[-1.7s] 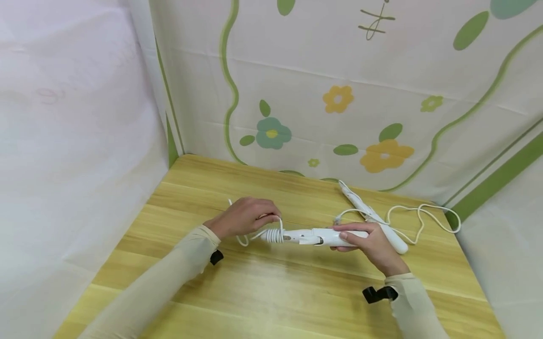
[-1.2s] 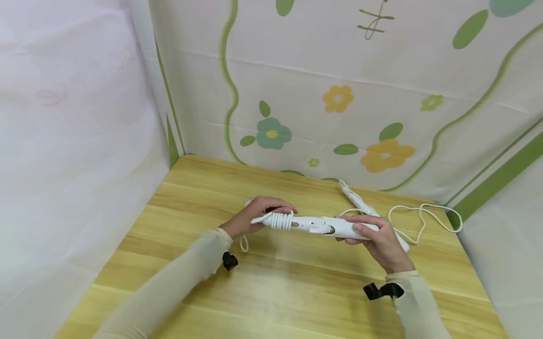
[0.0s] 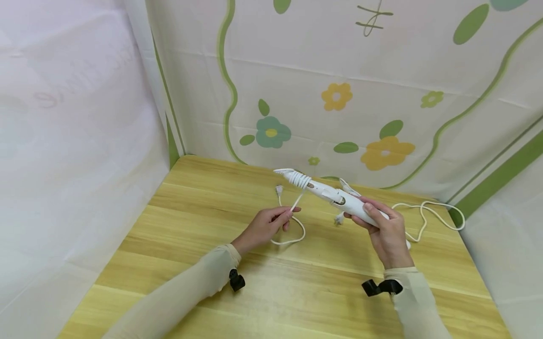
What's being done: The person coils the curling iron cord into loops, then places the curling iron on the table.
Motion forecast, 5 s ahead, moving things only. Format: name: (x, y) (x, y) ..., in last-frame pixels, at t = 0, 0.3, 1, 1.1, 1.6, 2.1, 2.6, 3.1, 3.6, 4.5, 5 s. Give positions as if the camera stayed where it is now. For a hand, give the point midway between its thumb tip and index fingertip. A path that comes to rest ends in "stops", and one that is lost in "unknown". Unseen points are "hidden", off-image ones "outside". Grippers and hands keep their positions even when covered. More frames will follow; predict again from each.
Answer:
white curling iron with cord: (333, 195) (334, 195) (318, 221) (317, 226) (316, 236) (320, 217) (323, 207) (336, 191) (333, 202) (313, 234) (317, 228)
left hand: (297, 213) (293, 218) (285, 213) (285, 214) (291, 222) (295, 214) (301, 210) (300, 211) (294, 214) (285, 212) (286, 207)
right hand: (364, 202) (364, 202) (344, 222) (342, 225) (349, 231) (352, 219) (355, 212) (368, 202) (360, 210) (338, 231) (347, 226)

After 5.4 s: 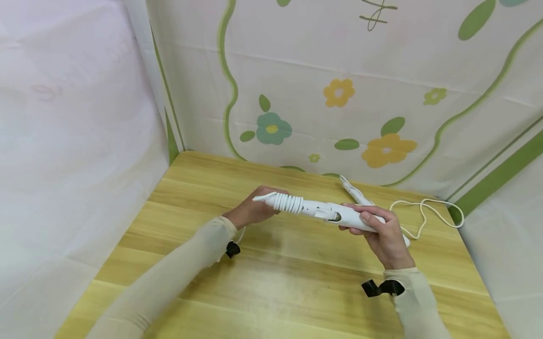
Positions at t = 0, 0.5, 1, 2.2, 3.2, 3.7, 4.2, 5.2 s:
white curling iron with cord: (324, 211) (328, 194) (335, 190) (320, 224) (325, 200) (336, 191) (334, 193) (310, 215)
left hand: (289, 212) (303, 205) (297, 204) (297, 212) (298, 212) (298, 211) (299, 216) (290, 208)
right hand: (358, 213) (364, 202) (365, 198) (354, 222) (359, 205) (369, 199) (365, 202) (335, 223)

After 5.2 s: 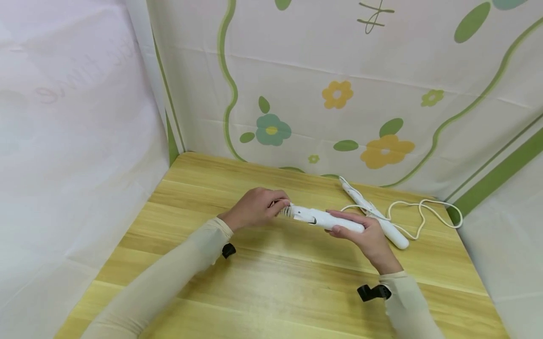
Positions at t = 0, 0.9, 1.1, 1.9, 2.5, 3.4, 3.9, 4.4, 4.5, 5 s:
white curling iron with cord: (309, 216) (309, 227) (308, 222) (311, 203) (308, 209) (301, 231) (302, 232) (304, 233) (305, 233) (300, 228)
left hand: (290, 208) (289, 215) (289, 214) (295, 212) (291, 218) (289, 222) (288, 222) (289, 221) (286, 227) (282, 225)
right hand: (334, 223) (343, 230) (343, 225) (340, 210) (332, 221) (326, 234) (328, 235) (330, 236) (330, 237) (322, 231)

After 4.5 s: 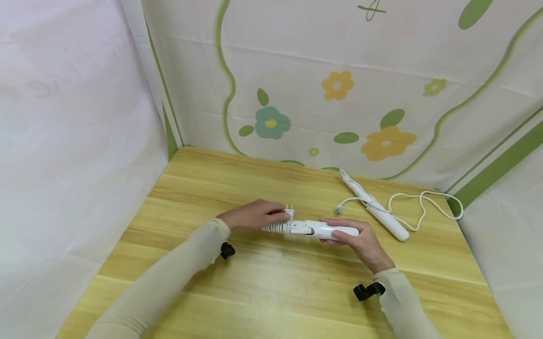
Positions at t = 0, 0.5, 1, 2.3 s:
white curling iron with cord: (305, 227) (301, 222) (300, 217) (296, 214)
left hand: (286, 221) (282, 219) (286, 214) (274, 207)
right hand: (331, 230) (323, 225) (320, 221) (328, 218)

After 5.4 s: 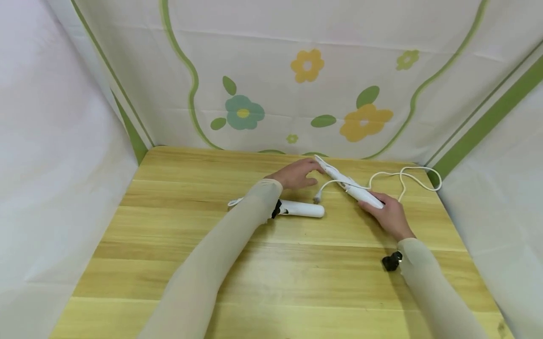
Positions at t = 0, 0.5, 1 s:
left hand: (322, 178) (321, 172) (311, 167)

